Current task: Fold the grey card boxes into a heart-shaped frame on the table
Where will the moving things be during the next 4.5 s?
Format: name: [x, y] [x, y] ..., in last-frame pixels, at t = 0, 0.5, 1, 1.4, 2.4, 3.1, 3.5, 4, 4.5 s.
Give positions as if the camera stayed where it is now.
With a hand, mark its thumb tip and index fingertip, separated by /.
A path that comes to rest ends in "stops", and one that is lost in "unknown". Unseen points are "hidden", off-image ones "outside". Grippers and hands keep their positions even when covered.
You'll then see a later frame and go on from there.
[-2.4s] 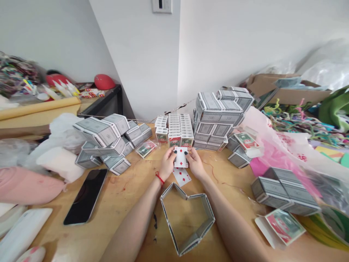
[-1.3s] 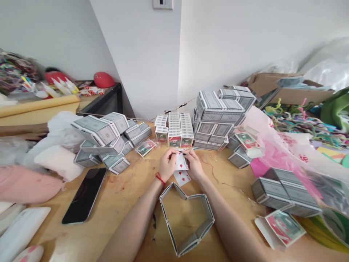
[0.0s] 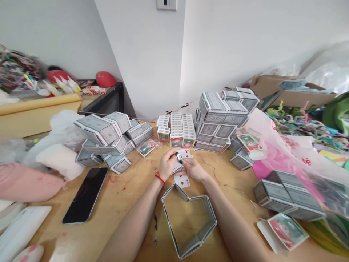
folded playing card: [178, 162] [179, 161] [179, 161] [178, 161] [179, 153] [182, 156] [182, 160] [182, 157] [178, 160]
left hand: [176, 156]/[181, 152] [181, 158]/[181, 160] [180, 157]/[180, 160] [177, 154]/[179, 159] [180, 154]/[176, 151] [182, 157]/[180, 159] [180, 154]/[182, 155] [178, 154]/[179, 159] [172, 151]/[176, 153]
right hand: [180, 162]/[177, 165] [179, 162]/[179, 167] [179, 162]/[176, 165] [177, 162]/[174, 166] [185, 154]/[180, 153] [187, 155]/[185, 152] [186, 157]/[186, 159] [188, 154]/[188, 154] [181, 158]/[182, 161]

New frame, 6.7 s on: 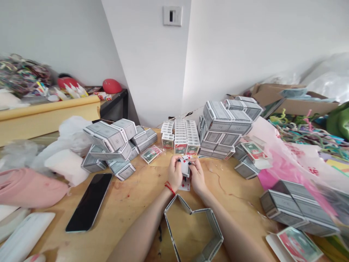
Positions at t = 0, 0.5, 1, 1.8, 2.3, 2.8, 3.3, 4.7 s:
left hand: [179, 162]/[182, 159] [179, 163]/[182, 163] [178, 163]/[182, 165] [184, 162]/[183, 164] [183, 161]/[184, 164] [186, 164]/[186, 166] [182, 162]/[183, 165] [184, 162]/[182, 168]
right hand: [190, 166]/[188, 164] [188, 166]/[188, 165] [188, 163]/[189, 167] [185, 165]/[183, 171] [185, 165]/[180, 170] [187, 168]/[186, 172] [187, 169]/[183, 173] [184, 171]/[180, 173]

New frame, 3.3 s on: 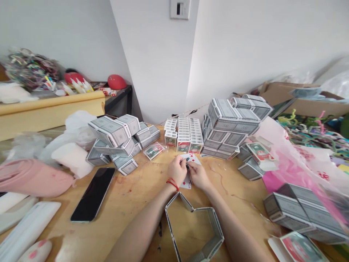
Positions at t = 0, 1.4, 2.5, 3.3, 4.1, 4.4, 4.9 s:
left hand: [184, 160]/[185, 163] [186, 160]/[184, 166] [182, 156]/[180, 166] [185, 160]/[182, 171] [183, 157]/[186, 160] stops
right hand: [189, 168]/[185, 171] [185, 169]/[182, 171] [188, 163]/[188, 176] [193, 159]/[193, 171] [192, 162]/[190, 159] [191, 163]/[189, 163] [190, 163]/[188, 168]

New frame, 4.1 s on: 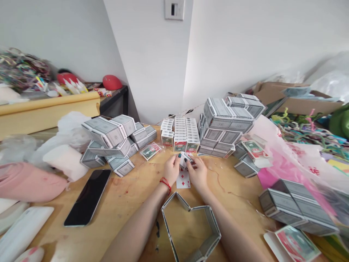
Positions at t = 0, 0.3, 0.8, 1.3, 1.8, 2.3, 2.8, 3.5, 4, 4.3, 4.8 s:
folded playing card: [184, 160] [184, 161] [183, 161] [187, 161] [187, 163] [183, 165] [185, 164] [186, 164] [189, 164] stops
left hand: [180, 157]/[183, 159] [181, 158]/[183, 158] [180, 160]/[181, 160] [186, 164]/[182, 153] [181, 159]/[183, 156] [178, 158]/[180, 162] [180, 158]/[182, 161] [180, 160]/[183, 157] [184, 165]/[191, 160] [185, 165]/[188, 158] [183, 164]/[182, 167]
right hand: [189, 161]/[188, 158] [188, 162]/[186, 163] [187, 162]/[185, 168] [193, 158]/[193, 166] [194, 158]/[194, 165] [188, 162]/[189, 170] [190, 160]/[190, 167] [192, 159]/[188, 160] [194, 157]/[191, 161] [193, 157]/[190, 158] [190, 159]/[190, 162]

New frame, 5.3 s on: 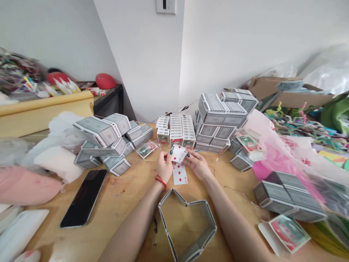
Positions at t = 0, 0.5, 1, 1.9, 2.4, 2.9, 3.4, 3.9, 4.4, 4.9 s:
folded playing card: [179, 154] [181, 157] [178, 164] [180, 163] [181, 162] [183, 159] [183, 158] [182, 160] [182, 161] [185, 157]
left hand: [171, 154]/[171, 157] [177, 158]/[179, 155] [180, 161]/[179, 160] [179, 158]/[178, 157] [179, 156]/[179, 156] [180, 157]/[179, 163] [179, 157]/[180, 152] [178, 154]/[180, 153] [175, 156]/[179, 154] [183, 159]/[184, 156]
right hand: [188, 156]/[186, 151] [185, 158]/[186, 159] [180, 165]/[183, 168] [181, 160]/[180, 162] [184, 157]/[182, 161] [187, 156]/[188, 162] [190, 154]/[188, 157] [185, 158]/[180, 156] [184, 157]/[182, 157] [193, 151]/[193, 149]

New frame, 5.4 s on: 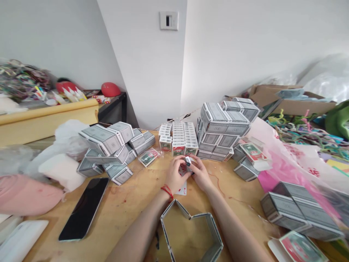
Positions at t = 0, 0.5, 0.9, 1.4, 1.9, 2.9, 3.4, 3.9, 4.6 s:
left hand: [190, 172]/[187, 165] [190, 172]/[186, 157] [192, 176]/[188, 160] [194, 184]/[193, 165] [188, 175]/[188, 159] [185, 173]/[187, 158] [187, 173]/[189, 158] [189, 174]/[189, 159] [191, 176]/[190, 159]
right hand: [190, 164]/[190, 156] [192, 164]/[191, 156] [196, 160]/[196, 158] [197, 161]/[198, 156] [196, 161]/[196, 154] [191, 165]/[190, 157] [191, 165]/[190, 159] stops

